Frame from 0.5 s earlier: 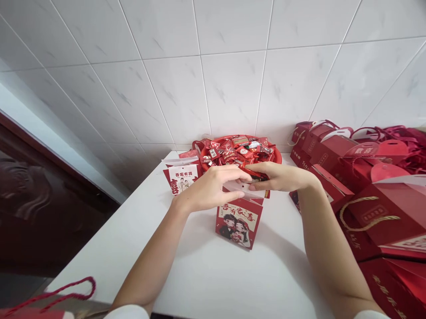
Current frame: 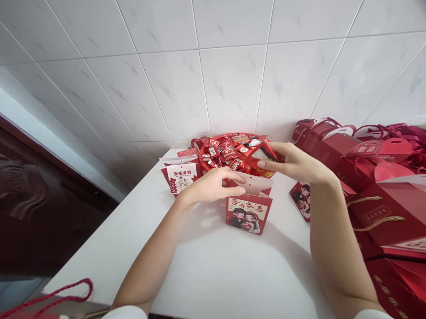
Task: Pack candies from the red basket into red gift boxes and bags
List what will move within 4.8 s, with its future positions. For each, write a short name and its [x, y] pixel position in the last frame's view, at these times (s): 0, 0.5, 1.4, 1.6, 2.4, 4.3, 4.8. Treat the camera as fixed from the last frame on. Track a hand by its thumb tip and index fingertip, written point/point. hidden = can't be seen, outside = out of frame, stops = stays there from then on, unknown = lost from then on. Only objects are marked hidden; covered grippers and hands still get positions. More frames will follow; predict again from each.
red gift box with cartoon couple: [248, 210] [250, 212] [250, 212] [251, 210] [252, 207] outside outside
red and black snack packet: [262, 159] [256, 184] [251, 192] hidden hidden hidden hidden
left hand: [247, 191]/[249, 185] [248, 200]/[251, 184] [247, 200]/[251, 185] [244, 205]/[251, 186] [242, 193]/[253, 177] unknown
right hand: [255, 166]/[259, 165] [251, 188]/[260, 189] [252, 193]/[244, 199] [253, 191]/[244, 198] [263, 188]/[253, 184] outside outside

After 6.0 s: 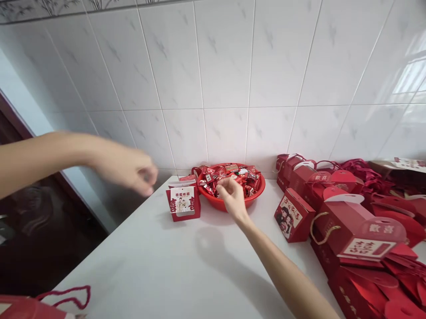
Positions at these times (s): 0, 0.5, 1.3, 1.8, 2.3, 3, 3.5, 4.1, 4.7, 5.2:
red gift box with white wedding card: [183, 200] [185, 200] [226, 227] [241, 250] [228, 236] [225, 223] stops
left hand: [154, 193]/[148, 188] [160, 196]/[158, 199] [213, 199]/[225, 205] unknown
right hand: [217, 185]/[218, 186] [208, 216]/[206, 215] [229, 200]/[231, 202] [246, 229]/[248, 232] [238, 220]/[226, 215] [241, 176]/[241, 177] [232, 183]/[237, 177] [241, 170]/[244, 167] [244, 169]/[248, 169] [248, 169]/[252, 168]

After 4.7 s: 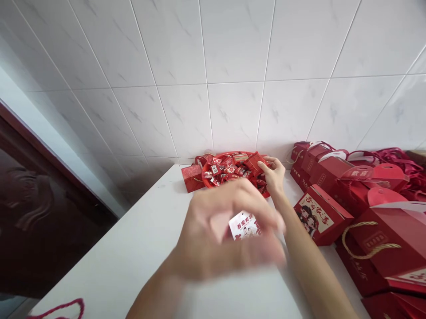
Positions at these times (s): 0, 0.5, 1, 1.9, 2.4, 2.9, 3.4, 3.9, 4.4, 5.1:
bunch of red and yellow candy packets: [257, 164] [260, 163] [264, 159] [258, 165] [263, 159] [265, 157] [264, 156] [263, 156] [268, 155] [270, 155]
right hand: [259, 161]/[263, 160] [264, 160]/[269, 159] [267, 157]/[272, 154] [249, 172]/[256, 172] [255, 162]/[261, 162] [257, 160]/[264, 161] [259, 160]/[263, 159] [256, 161]/[261, 160] [263, 160]/[268, 159] [265, 159]/[269, 158]

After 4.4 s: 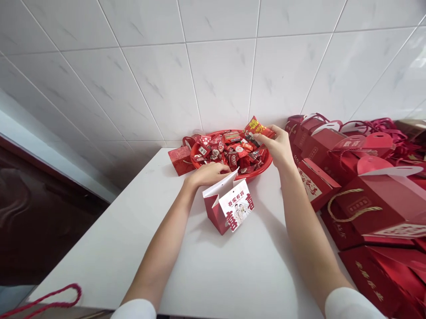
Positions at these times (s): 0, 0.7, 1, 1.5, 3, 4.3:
bunch of red and yellow candy packets: [258, 130] [261, 130] [257, 132] [249, 137] [247, 137] [241, 138]
left hand: [230, 175]/[229, 182] [225, 171]/[228, 165] [220, 154]/[220, 147] [218, 146]/[216, 145] [209, 168]/[213, 163] [231, 147]/[224, 138]
right hand: [253, 136]/[259, 135] [255, 135]/[260, 134] [250, 137]/[256, 136] [242, 145]/[249, 140] [238, 145]/[245, 136] [234, 143]/[232, 138]

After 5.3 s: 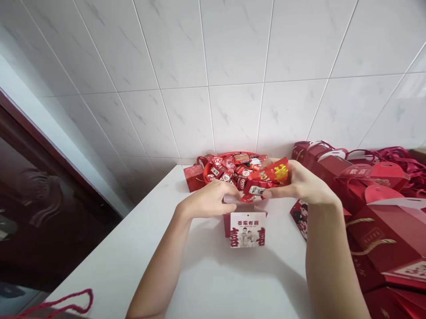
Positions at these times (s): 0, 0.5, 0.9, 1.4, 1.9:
bunch of red and yellow candy packets: [268, 176] [247, 184] [248, 181] [248, 199] hidden
left hand: [238, 207]/[245, 206] [230, 212]/[231, 203] [230, 212]/[241, 194] [232, 211]/[246, 196] [231, 210]/[245, 196]
right hand: [262, 195]/[256, 180] [244, 199]/[245, 188] [242, 189]/[247, 181] [248, 206]/[255, 205] unknown

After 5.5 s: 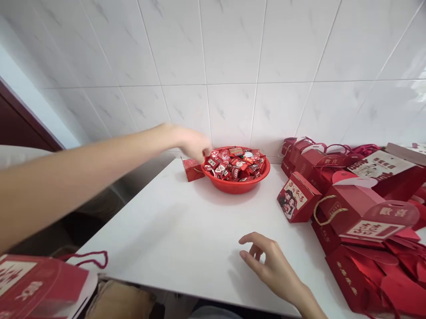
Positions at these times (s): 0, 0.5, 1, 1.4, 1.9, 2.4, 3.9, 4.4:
red double-happiness box with cord handle: [41, 287] [40, 289] [40, 291] [131, 281] [186, 271] [250, 214] [241, 210] [234, 211]
right hand: [242, 251]/[239, 247] [239, 253]/[235, 251] [240, 249]/[236, 249] [236, 249]/[231, 243] [201, 313]/[202, 234] [260, 217]/[252, 203] [261, 205]/[248, 201] [255, 207]/[242, 211]

